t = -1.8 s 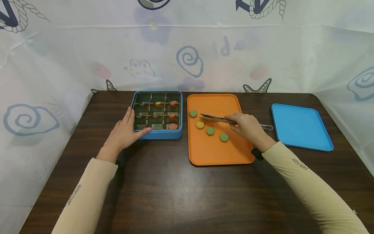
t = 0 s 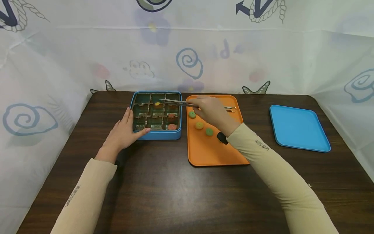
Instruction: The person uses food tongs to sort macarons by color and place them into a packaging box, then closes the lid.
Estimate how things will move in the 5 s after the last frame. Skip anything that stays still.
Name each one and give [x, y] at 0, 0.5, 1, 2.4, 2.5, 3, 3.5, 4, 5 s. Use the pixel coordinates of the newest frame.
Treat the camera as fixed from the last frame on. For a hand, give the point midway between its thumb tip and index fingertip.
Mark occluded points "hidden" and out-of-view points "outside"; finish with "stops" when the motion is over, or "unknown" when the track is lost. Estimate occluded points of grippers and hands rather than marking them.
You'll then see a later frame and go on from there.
metal food tongs: [188, 104] [166, 107] [164, 110] [215, 116] [215, 119] [213, 125] [213, 126] [213, 126] [212, 111]
yellow macaron: [199, 126] [199, 126] [199, 126] [199, 126] [199, 126] [199, 126] [199, 126] [199, 124] [196, 109]
right hand: [185, 106] [168, 109] [166, 112] [211, 120] [212, 122] [209, 128] [210, 129] [209, 129] [207, 115]

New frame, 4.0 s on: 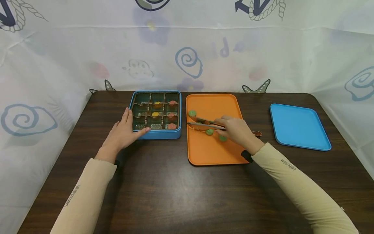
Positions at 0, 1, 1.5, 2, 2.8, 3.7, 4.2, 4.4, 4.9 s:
metal food tongs: [213, 125] [212, 111] [192, 105] [173, 108] [168, 118] [203, 110] [226, 126] [233, 130] [239, 134]
yellow macaron: [199, 124] [196, 108] [175, 102] [159, 108] [156, 126] stops
right hand: [209, 128] [207, 114] [190, 108] [172, 111] [166, 120] [199, 114] [223, 130] [230, 133] [238, 137]

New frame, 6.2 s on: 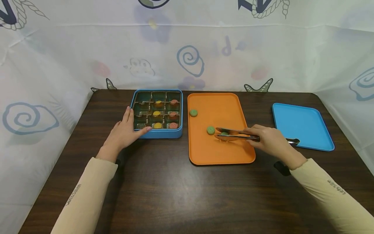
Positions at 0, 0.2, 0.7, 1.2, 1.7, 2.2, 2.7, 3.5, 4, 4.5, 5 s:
metal food tongs: [243, 135] [243, 135] [243, 124] [236, 115] [226, 107] [202, 97] [175, 91] [156, 92] [155, 94] [168, 91] [183, 95]
green macaron: [224, 134] [224, 134] [224, 122] [216, 112] [207, 105] [183, 97] [158, 90] [143, 91] [144, 102] stops
right hand: [240, 137] [240, 137] [239, 127] [233, 118] [225, 110] [200, 101] [174, 93] [152, 94] [152, 96] [163, 93] [181, 95]

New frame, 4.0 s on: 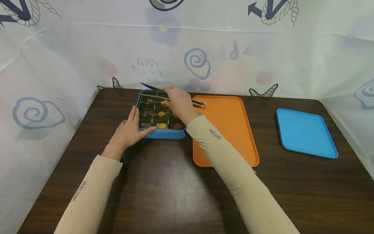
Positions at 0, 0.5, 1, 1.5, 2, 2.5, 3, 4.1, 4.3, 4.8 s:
metal food tongs: [162, 95] [175, 92] [190, 96] [218, 110] [219, 115] [218, 116] [216, 113] [217, 113] [219, 112] [226, 104]
green macaron: [199, 114] [199, 114] [199, 114] [199, 114] [199, 114] [199, 114] [199, 114] [200, 113] [202, 110] [207, 101]
right hand: [159, 96] [170, 93] [189, 97] [213, 112] [215, 117] [214, 118] [212, 115] [213, 115] [216, 113] [222, 106]

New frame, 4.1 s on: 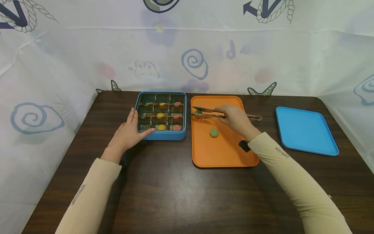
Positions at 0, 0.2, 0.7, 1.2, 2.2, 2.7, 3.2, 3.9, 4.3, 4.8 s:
metal food tongs: [215, 113] [218, 112] [224, 104] [218, 99] [168, 101] [160, 108] [165, 106] [206, 105] [226, 119] [232, 130]
green macaron: [198, 113] [200, 110] [204, 101] [197, 94] [152, 101] [145, 108] [146, 115] stops
right hand: [211, 115] [214, 114] [220, 106] [215, 100] [168, 102] [159, 107] [165, 107] [203, 107] [223, 121] [228, 131]

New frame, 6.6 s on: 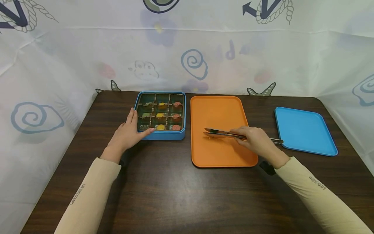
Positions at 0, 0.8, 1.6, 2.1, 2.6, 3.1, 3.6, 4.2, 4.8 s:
metal food tongs: [231, 135] [231, 127] [198, 109] [170, 113] [159, 117] [156, 118] [161, 115] [193, 107] [246, 106]
green macaron: [214, 131] [213, 123] hidden hidden hidden [144, 127] stops
right hand: [228, 136] [229, 129] [198, 112] [171, 114] [159, 117] [155, 118] [161, 116] [194, 109] [245, 109]

